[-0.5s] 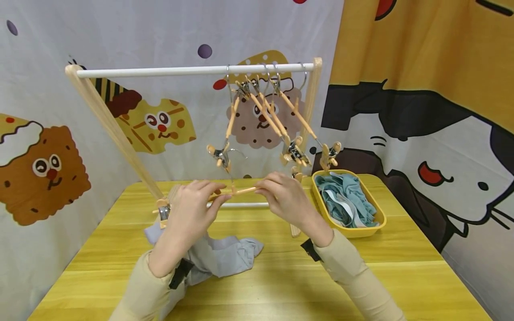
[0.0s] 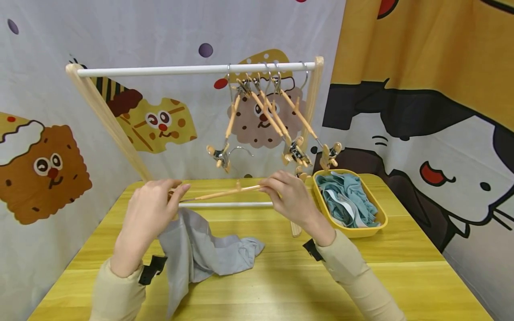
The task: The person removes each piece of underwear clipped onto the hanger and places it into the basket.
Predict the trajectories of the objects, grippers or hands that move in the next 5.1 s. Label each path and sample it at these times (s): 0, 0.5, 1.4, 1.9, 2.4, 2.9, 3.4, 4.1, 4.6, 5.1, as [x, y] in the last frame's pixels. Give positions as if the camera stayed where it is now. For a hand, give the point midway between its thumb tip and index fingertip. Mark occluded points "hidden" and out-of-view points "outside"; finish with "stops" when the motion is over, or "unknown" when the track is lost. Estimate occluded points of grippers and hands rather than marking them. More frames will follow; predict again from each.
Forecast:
wooden clip hanger: [238, 190] [242, 189] [242, 189] [242, 189] [236, 191] [224, 192] [211, 188] [192, 182] [176, 175] [164, 166]
light gray underwear: [202, 252] [202, 252] [208, 267] [208, 267] [208, 267] [208, 267] [201, 273] [203, 278] [236, 269] [289, 213]
left hand: [189, 186] [177, 195] [180, 190] [182, 190] [221, 197] [209, 196] [196, 191] [178, 186] [160, 179] [146, 171]
right hand: [260, 188] [264, 187] [264, 188] [264, 189] [258, 191] [244, 194] [202, 254] [216, 276] [244, 252] [302, 202]

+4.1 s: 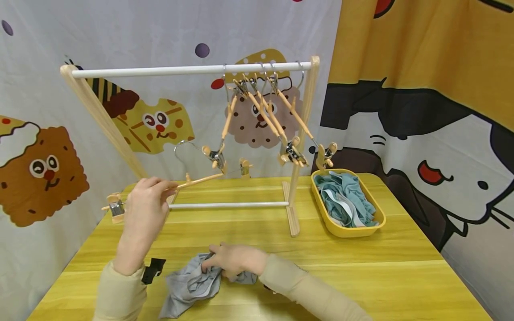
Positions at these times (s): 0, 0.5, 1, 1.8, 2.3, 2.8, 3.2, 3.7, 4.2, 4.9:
wooden clip hanger: [190, 183] [173, 176] [161, 167] [155, 136] [171, 113] [177, 106] [189, 110] [195, 115] stops
light gray underwear: [201, 279] [233, 270] [286, 214] [342, 186] [335, 192] [331, 196] [331, 196] [332, 196] [333, 196] [352, 194]
left hand: [174, 187] [156, 180] [142, 172] [135, 142] [151, 125] [160, 115] [173, 120] [181, 129] [196, 131] [297, 209]
right hand: [214, 277] [242, 253] [300, 203] [370, 168] [354, 186] [348, 191] [347, 192] [352, 194] [351, 193] [327, 189]

